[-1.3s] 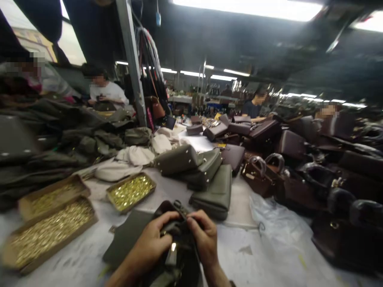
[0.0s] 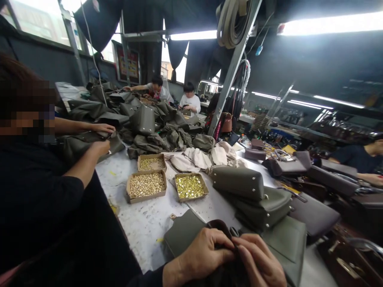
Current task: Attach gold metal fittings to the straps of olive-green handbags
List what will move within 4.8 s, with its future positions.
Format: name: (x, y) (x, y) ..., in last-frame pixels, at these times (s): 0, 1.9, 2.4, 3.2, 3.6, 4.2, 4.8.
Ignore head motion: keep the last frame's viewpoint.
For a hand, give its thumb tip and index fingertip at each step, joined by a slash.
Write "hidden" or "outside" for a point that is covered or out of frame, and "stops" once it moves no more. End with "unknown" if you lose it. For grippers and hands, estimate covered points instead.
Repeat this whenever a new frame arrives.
olive-green handbag with straps: (200, 249) hidden (225, 283) (224, 284) (225, 283) (226, 279) (216, 280)
small gold metal fitting: hidden hidden (248, 243) (239, 246) (241, 246) hidden hidden
right hand: (240, 251)/(233, 244) (233, 195)/(231, 193) (254, 253)/(250, 253) (243, 251)/(243, 253) (243, 252)/(243, 254) (246, 269)/(238, 261) (243, 268)/(242, 271)

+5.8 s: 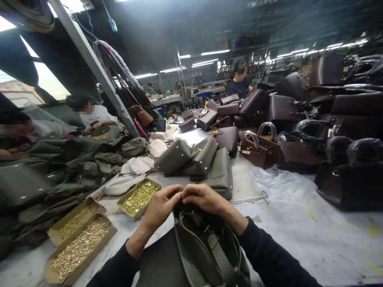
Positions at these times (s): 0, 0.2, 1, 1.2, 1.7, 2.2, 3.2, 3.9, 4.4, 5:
olive-green handbag with straps: (194, 251) (194, 254) (187, 253) (185, 254) (186, 254) (187, 254) (187, 255) (185, 258) stops
left hand: (182, 193)/(183, 189) (181, 194)/(182, 191) (185, 198)/(187, 200) (185, 199)/(187, 201) (185, 199)/(187, 200) (184, 200)/(187, 201) (184, 200)/(186, 202) stops
right hand: (183, 200)/(183, 203) (184, 207)/(183, 212) (192, 206)/(186, 209) (188, 207)/(185, 208) (189, 207)/(184, 208) (189, 208)/(185, 208) (189, 208)/(186, 209) (190, 208)/(187, 208) (189, 209)/(187, 210) (188, 208)/(185, 212)

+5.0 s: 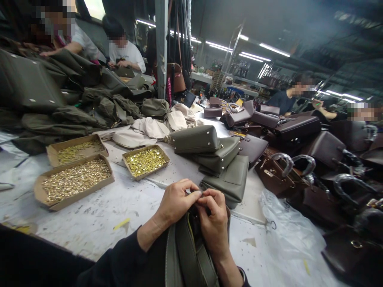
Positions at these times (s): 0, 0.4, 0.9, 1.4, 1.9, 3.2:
olive-green handbag with straps: (184, 252) (186, 253) (192, 256) (198, 257) (198, 261) (198, 256)
left hand: (198, 192)/(200, 194) (200, 192)/(201, 195) (200, 204)/(203, 192) (199, 201)/(201, 192) (204, 202)/(197, 193) (199, 206)/(193, 195)
right hand: (202, 202)/(198, 203) (202, 199)/(201, 202) (204, 202)/(204, 197) (205, 199)/(202, 197) (197, 201)/(196, 200) (204, 202)/(199, 202)

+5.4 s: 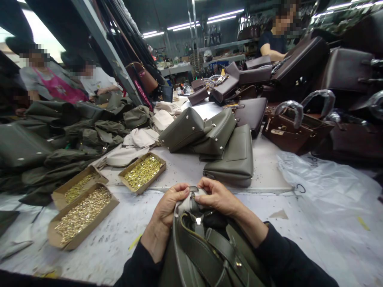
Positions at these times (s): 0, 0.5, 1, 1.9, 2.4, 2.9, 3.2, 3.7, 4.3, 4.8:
olive-green handbag with straps: (206, 247) (198, 243) (196, 248) hidden hidden (204, 218) (207, 247) (206, 251) (198, 241) (199, 237)

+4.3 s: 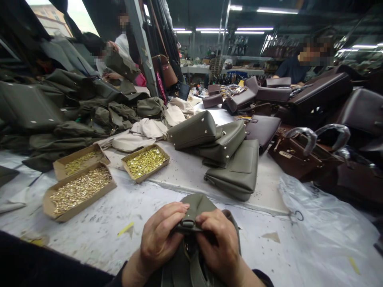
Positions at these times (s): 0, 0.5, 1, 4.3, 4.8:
right hand: (203, 228)/(199, 227) (196, 229)/(187, 223) (193, 231)/(188, 221) (92, 190)/(97, 192) (99, 185)/(91, 188)

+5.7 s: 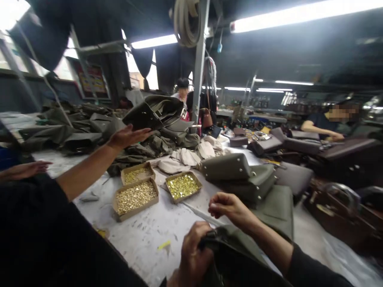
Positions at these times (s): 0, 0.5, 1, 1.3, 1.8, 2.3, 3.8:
olive-green handbag with straps: (233, 259) outside outside outside outside outside outside
left hand: (212, 242)/(213, 231) (213, 280)/(219, 273) outside outside outside (213, 283)/(224, 278) (211, 281)/(209, 269)
right hand: (209, 206)/(212, 209) (237, 267)/(234, 272) outside outside outside/(226, 285) (229, 283)/(223, 276) (229, 279)/(225, 276)

